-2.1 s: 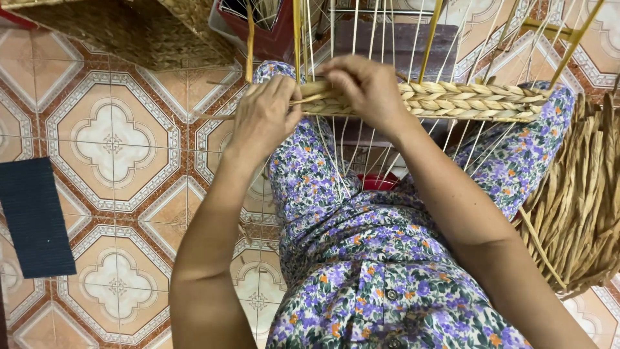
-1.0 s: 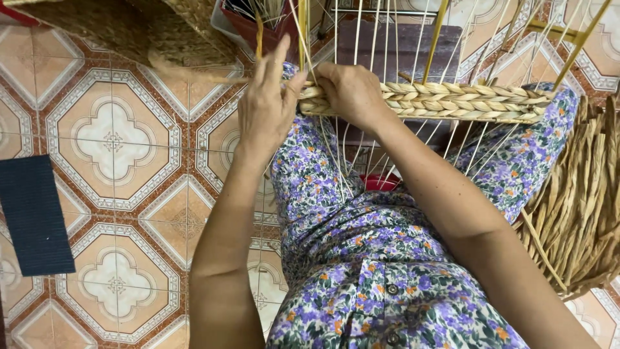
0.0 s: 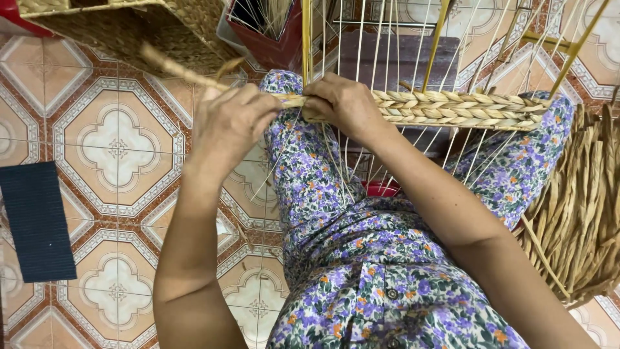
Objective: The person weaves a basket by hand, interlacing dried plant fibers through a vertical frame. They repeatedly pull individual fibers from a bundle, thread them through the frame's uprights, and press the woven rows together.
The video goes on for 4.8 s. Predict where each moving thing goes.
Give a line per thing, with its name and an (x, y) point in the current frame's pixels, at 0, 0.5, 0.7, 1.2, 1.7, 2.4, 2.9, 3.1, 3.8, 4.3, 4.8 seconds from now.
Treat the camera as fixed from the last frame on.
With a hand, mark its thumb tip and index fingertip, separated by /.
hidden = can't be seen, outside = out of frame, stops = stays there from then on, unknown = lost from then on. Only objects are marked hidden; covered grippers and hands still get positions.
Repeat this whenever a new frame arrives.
long golden dried fiber strand: (228, 70) (189, 34) (240, 22) (261, 45) (278, 38) (300, 32) (286, 34) (292, 35) (263, 51) (195, 111) (264, 99)
short pale dried fiber strand: (194, 78) (282, 93) (281, 96) (274, 97) (267, 97) (303, 113) (291, 135) (291, 135) (288, 134) (288, 134) (281, 111)
left hand: (279, 118)/(276, 108) (272, 61)/(263, 51) (311, 24)/outside unknown
right hand: (305, 105)/(307, 92) (310, 94)/(315, 88) (310, 94)/(318, 87) (313, 93)/(321, 90) (316, 84)/(323, 79) (323, 78)/(329, 70) (312, 86)/(310, 85) (314, 87)/(313, 89) (329, 81)/(320, 74) (315, 80)/(308, 79) (285, 87)/(300, 87)

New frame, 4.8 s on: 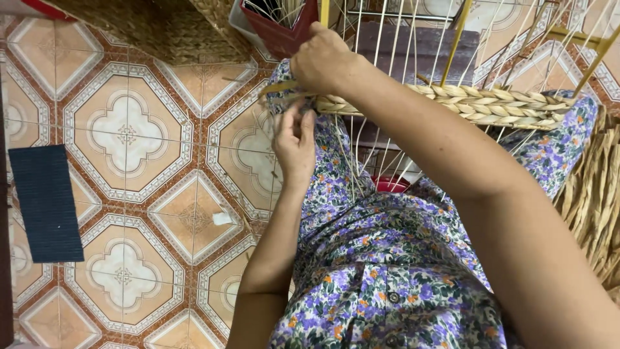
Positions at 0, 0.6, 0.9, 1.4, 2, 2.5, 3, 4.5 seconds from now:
long golden dried fiber strand: (279, 87) (262, 55) (258, 59) (294, 70) (272, 86) (298, 93) (296, 30) (402, 138)
short pale dried fiber strand: (295, 100) (243, 67) (288, 77) (339, 47) (340, 64) (371, 136) stops
left hand: (314, 115)/(307, 101) (310, 84)/(308, 89) (308, 85)/(306, 81) (319, 87)/(322, 87) (318, 82)/(325, 71) (332, 71)/(333, 72) (335, 63)/(335, 66) (319, 60)/(319, 64)
right hand: (301, 75)/(316, 76) (294, 72)/(297, 58) (297, 71)/(297, 70) (338, 69)/(349, 41) (351, 99)/(346, 91) (369, 77)/(356, 67) (335, 78)/(322, 74) (404, 144)/(410, 142)

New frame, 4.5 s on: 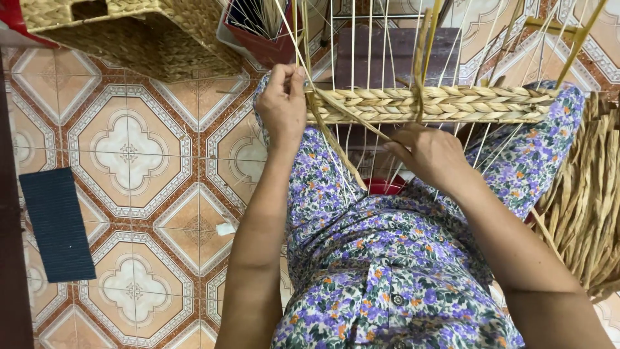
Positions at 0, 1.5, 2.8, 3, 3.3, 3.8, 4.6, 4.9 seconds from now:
long golden dried fiber strand: (389, 139) (396, 145) (401, 130) (393, 131) (450, 154) (405, 145) (411, 33) (397, 32)
short pale dried fiber strand: (339, 150) (339, 150) (347, 65) (344, 44) (340, 73) (361, 88) hidden hidden
left hand: (298, 69)/(299, 74) (259, 67)/(257, 65) (328, 82)/(327, 82) (320, 74)/(322, 74) (329, 78)/(333, 71) (314, 65)/(318, 60) (342, 77)/(340, 76) (335, 74)/(340, 71)
right hand: (389, 145)/(396, 142) (404, 158)/(401, 162) (380, 54)/(366, 43) (341, 67)/(332, 54) (342, 78)/(340, 69) (388, 88)/(402, 81) (374, 79)/(373, 79) (395, 39)/(385, 42)

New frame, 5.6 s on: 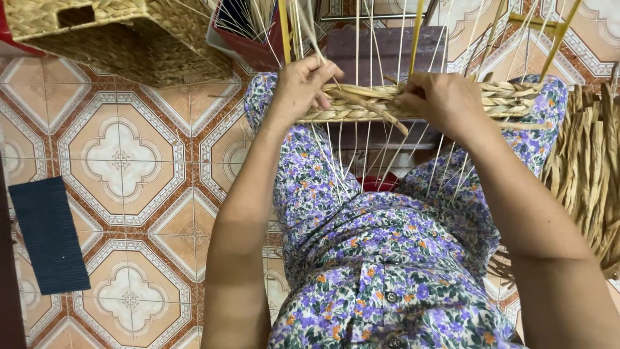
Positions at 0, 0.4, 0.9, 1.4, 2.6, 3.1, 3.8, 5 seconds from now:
basket frame with partly woven panel: (413, 102) (411, 101) (413, 98) (409, 99) (401, 97) stops
long golden dried fiber strand: (426, 99) (442, 93) (442, 93) (442, 93) (442, 93) (442, 93) (442, 93) (450, 96)
short pale dried fiber strand: (373, 109) (366, 105) (353, 62) (368, 75) hidden hidden hidden hidden
long tan dried fiber strand: hidden hidden hidden hidden hidden (586, 162) (478, 126) (486, 107)
left hand: (330, 67)/(336, 72) (341, 66)/(336, 57) (344, 79)/(343, 81) (350, 78)/(353, 75) (242, 98)/(242, 91) (252, 95)/(248, 86) (361, 115)/(364, 110) (344, 69)/(340, 63)
right hand: (401, 101)/(411, 95) (375, 122)/(377, 111) (371, 71)/(365, 56) (384, 73)/(393, 59) (570, 156)/(573, 156) (602, 142)/(608, 139) (378, 121)/(384, 116) (352, 114)/(370, 101)

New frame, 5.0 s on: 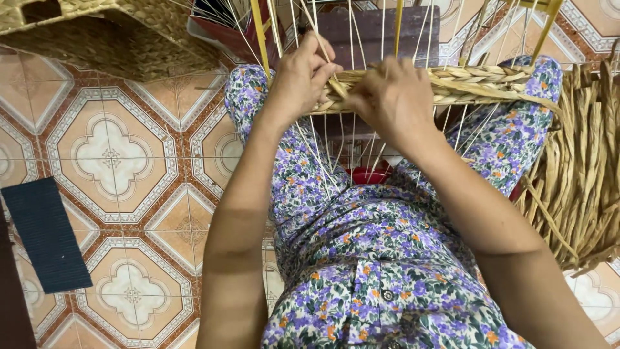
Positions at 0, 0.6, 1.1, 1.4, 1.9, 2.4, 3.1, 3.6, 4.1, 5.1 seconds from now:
long golden dried fiber strand: (446, 85) (423, 16) (403, 45) (400, 66) (469, 60) (469, 60) (469, 60) (485, 70) (495, 76) (520, 43)
long tan dried fiber strand: (484, 93) (473, 102) (434, 110) (437, 114) (480, 130) (471, 31) (374, 14) (394, 52) (461, 15) (504, 76)
left hand: (334, 59)/(330, 52) (342, 71)/(339, 70) (349, 62)/(351, 64) (349, 61)/(356, 58) (344, 59)/(342, 32) (359, 71)/(358, 69) (352, 59)/(355, 56) (357, 72)/(362, 68) (375, 68)/(373, 64) (378, 67)/(375, 71)
right hand: (345, 107)/(363, 92) (365, 66)/(368, 63) (386, 39)/(374, 42) (400, 65)/(406, 53) (386, 92)/(398, 79) (365, 73)/(368, 65) (426, 24)/(424, 34) (402, 33)/(392, 17) (393, 71)/(405, 56) (403, 51)/(410, 47)

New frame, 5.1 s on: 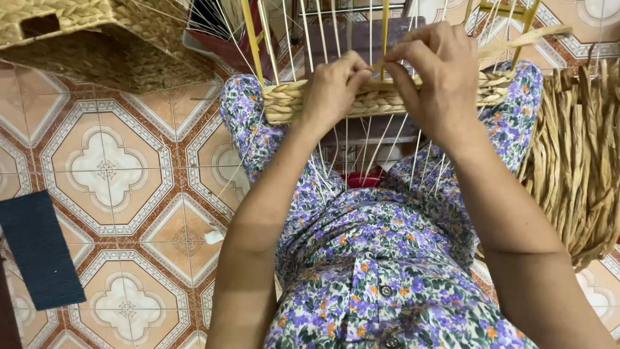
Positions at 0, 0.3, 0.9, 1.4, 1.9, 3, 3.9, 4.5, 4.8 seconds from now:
long golden dried fiber strand: (489, 48) (394, 33) (394, 69) (421, 72) (456, 69) stops
long tan dried fiber strand: (383, 85) (383, 85) (383, 85) (383, 85) (466, 89) (450, 50) (382, 19) (466, 82) (475, 97)
left hand: (366, 75)/(364, 79) (354, 73)/(351, 71) (365, 74)/(366, 77) (349, 59)/(347, 60) (360, 61)/(357, 39) (373, 79)/(372, 75) (377, 72)/(377, 68) (288, 66)/(293, 59) (352, 86)/(360, 73)
right hand: (387, 59)/(394, 55) (372, 61)/(376, 63) (392, 57)/(391, 38) (412, 78)/(424, 65) (383, 113)/(392, 102) (384, 66)/(382, 71) (392, 36)/(394, 9) (507, 63)/(497, 67) (474, 95)/(467, 96)

